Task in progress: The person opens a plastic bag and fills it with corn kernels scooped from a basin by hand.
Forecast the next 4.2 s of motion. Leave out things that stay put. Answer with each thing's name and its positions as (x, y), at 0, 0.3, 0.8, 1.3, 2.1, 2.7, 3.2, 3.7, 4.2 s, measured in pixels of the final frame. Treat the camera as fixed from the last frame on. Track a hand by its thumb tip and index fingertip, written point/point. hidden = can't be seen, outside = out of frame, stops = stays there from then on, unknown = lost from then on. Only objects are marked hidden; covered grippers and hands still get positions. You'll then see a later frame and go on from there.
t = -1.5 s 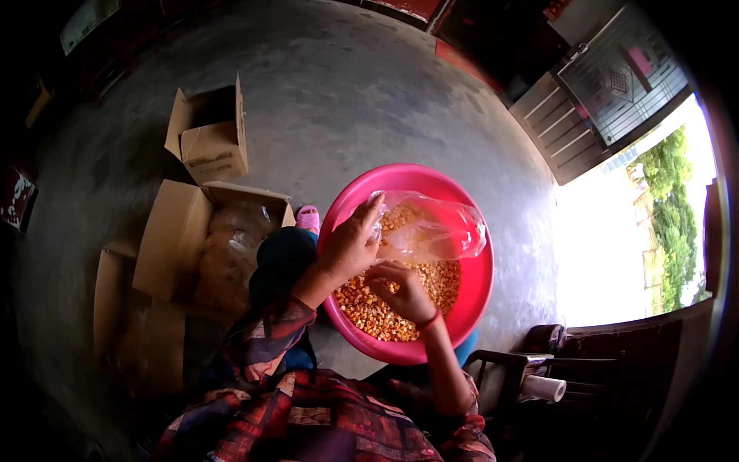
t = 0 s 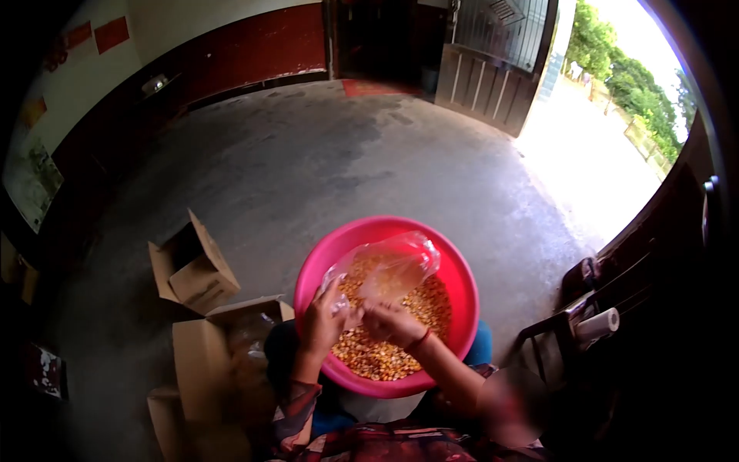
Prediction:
left hand: (342, 305)/(339, 276) (346, 308)/(336, 271) (336, 305)/(332, 273) (335, 304)/(334, 272) (340, 305)/(341, 276) (333, 302)/(343, 286) (339, 302)/(340, 278) (344, 302)/(336, 275) (324, 306)/(329, 272)
right hand: (367, 304)/(361, 315) (367, 250)/(360, 256) (348, 342)/(349, 348) (354, 368)/(348, 362) (347, 355)/(356, 351) (362, 316)/(359, 331) (363, 340)/(367, 354) (373, 255)/(365, 260) (388, 276)/(389, 250)

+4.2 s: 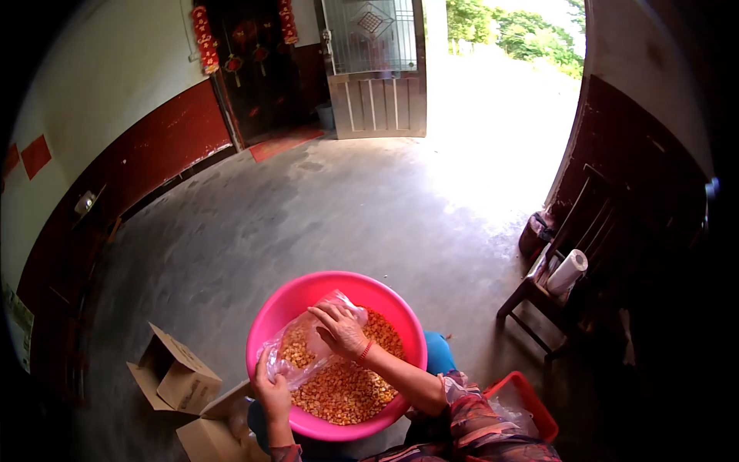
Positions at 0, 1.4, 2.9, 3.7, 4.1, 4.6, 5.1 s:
clear plastic bag: (309, 337) (309, 335) (323, 346) (323, 343) (325, 340) (314, 336) (312, 341)
left hand: (275, 377)/(266, 347) (264, 325)/(266, 321) (289, 336)/(290, 335) (290, 336)/(291, 334) (285, 336)/(286, 333) (276, 336)/(274, 331) (271, 336)/(273, 335)
right hand: (321, 332)/(311, 309) (349, 309)/(341, 286) (314, 406)/(306, 400) (304, 348)/(304, 359) (300, 331)/(299, 334) (308, 329)/(298, 308) (409, 331)/(404, 302)

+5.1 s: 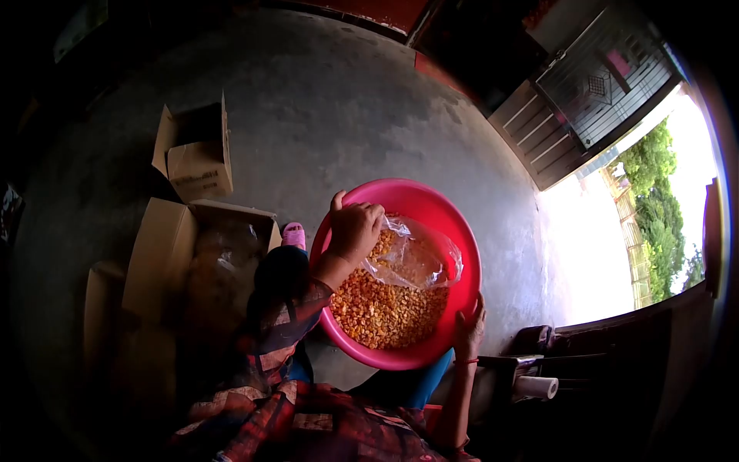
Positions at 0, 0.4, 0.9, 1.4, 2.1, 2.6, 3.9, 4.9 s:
left hand: (379, 214)/(379, 214) (384, 207)/(380, 213) (384, 210)/(381, 213) (384, 211)/(380, 217) (392, 210)/(393, 201) (381, 213)/(388, 212) (377, 226)/(384, 203) (371, 214)/(379, 199)
right hand: (462, 315)/(481, 293) (461, 330)/(480, 306) (470, 315)/(477, 298) (335, 297)/(330, 273) (332, 307)/(335, 299) (350, 277)/(350, 284) (410, 227)/(406, 231) (340, 285)/(341, 280)

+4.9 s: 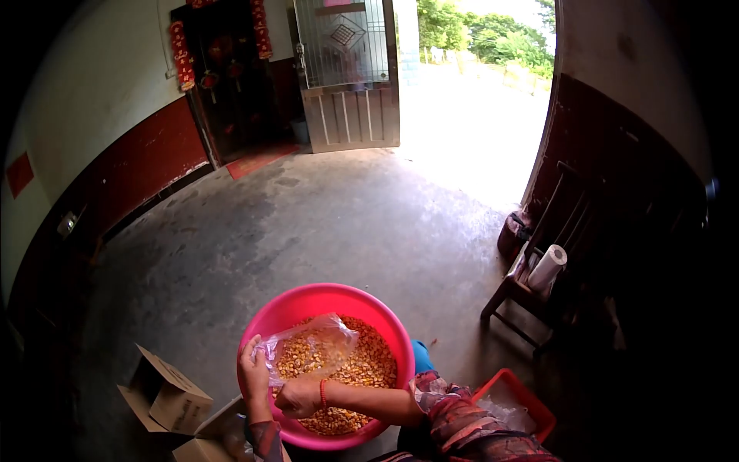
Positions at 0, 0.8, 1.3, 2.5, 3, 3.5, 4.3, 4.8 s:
left hand: (260, 352)/(255, 337) (273, 355)/(269, 344) (276, 357)/(273, 346) (280, 358)/(283, 351) (276, 357)/(282, 351) (270, 353)/(269, 343) stops
right hand: (288, 412)/(286, 408) (286, 416)/(279, 408) (292, 419)/(288, 412) (304, 429)/(303, 424) (286, 416)/(290, 421) (278, 356)/(282, 365) (281, 378)/(281, 385) (291, 414)/(270, 404)

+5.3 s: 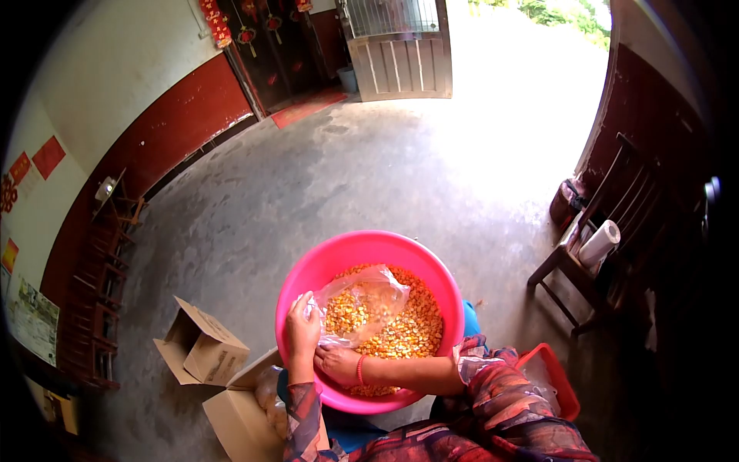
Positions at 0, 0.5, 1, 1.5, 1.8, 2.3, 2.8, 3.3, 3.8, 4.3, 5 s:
left hand: (314, 308)/(309, 293) (318, 308)/(314, 294) (317, 309)/(314, 295) (320, 310)/(324, 301) (327, 311)/(324, 297) (315, 313)/(314, 289) (309, 308)/(303, 284) (307, 307)/(317, 298) (305, 306)/(308, 293) (311, 308)/(310, 294) (315, 308)/(314, 296)
right hand: (324, 368)/(315, 353) (323, 371)/(321, 365) (325, 374)/(329, 371) (316, 367)/(323, 374) (319, 379)/(329, 384) (318, 366)/(328, 375) (329, 307)/(327, 312) (332, 292)/(326, 295) (332, 381)/(327, 379) (325, 373)/(325, 366) (325, 371)/(325, 367)

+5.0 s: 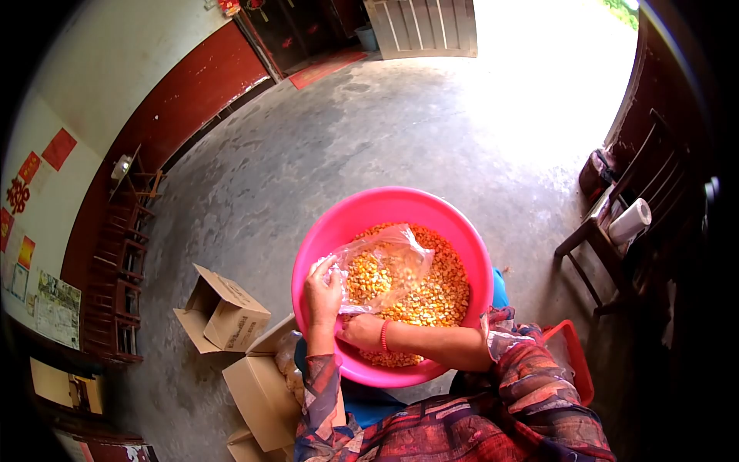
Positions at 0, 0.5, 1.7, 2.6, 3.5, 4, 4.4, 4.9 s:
right hand: (345, 339)/(345, 335) (337, 345)/(341, 343) (353, 258)/(348, 266) (345, 338)/(344, 331) (349, 339)/(351, 336) (355, 348)/(355, 342) (356, 350)/(357, 345) (346, 352)/(355, 348)

